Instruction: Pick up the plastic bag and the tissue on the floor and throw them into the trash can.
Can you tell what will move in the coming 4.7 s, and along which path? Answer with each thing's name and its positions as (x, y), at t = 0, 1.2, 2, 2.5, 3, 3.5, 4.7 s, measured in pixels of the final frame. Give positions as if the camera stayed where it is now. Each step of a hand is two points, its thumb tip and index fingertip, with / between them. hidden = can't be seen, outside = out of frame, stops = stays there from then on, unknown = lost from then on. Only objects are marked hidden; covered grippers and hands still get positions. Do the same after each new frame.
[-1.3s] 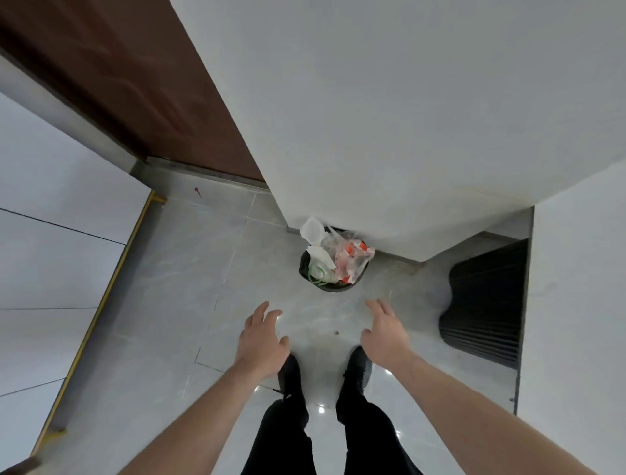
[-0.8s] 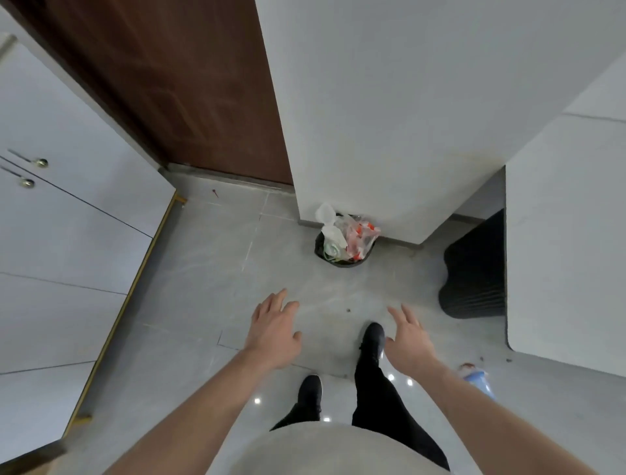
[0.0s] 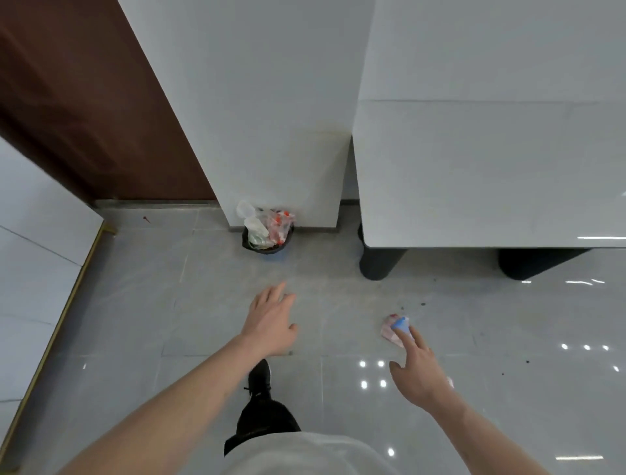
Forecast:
blue and pink plastic bags: (395, 329) (395, 329) (403, 333) (410, 333) (442, 345) (452, 349) (273, 210)
crumpled white tissue: hidden (448, 381) (448, 381) (456, 380) (520, 370) (533, 340) (321, 188)
left hand: (297, 324)/(294, 293) (477, 341)/(461, 330) (411, 336)/(391, 326) (408, 339)/(404, 339) (464, 356)/(452, 356) (489, 374)/(477, 387) (276, 217)/(268, 220)
right hand: (394, 365)/(398, 329) (545, 379)/(530, 357) (448, 380)/(453, 373) (455, 382)/(455, 379) (520, 373)/(521, 368) (536, 345)/(536, 339) (326, 193)/(324, 190)

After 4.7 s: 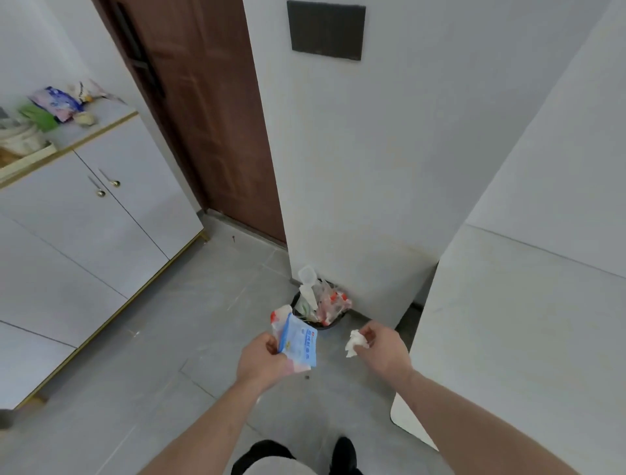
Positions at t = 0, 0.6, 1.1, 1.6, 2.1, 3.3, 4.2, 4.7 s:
blue and pink plastic bags: (295, 339) (288, 285) (308, 289) (320, 288) (322, 295) stops
crumpled white tissue: (356, 343) (330, 282) (326, 282) (328, 288) (323, 316) (332, 321) (314, 319) (314, 319)
green plastic ring: (306, 315) (306, 315) (306, 315) (306, 315) (306, 315) (306, 315) (276, 335) (290, 310)
left hand: (285, 363)/(277, 358) (271, 283)/(267, 278) (296, 284)/(295, 279) (311, 286)/(307, 280) (306, 290)/(304, 284) (294, 322)/(297, 320) (281, 351)/(280, 340) (292, 316)/(296, 314)
right hand: (359, 349)/(360, 343) (330, 286)/(333, 283) (328, 286)/(328, 282) (331, 290)/(332, 287) (328, 304)/(331, 300) (330, 336)/(330, 328) (307, 333)/(312, 321) (310, 332)/(313, 325)

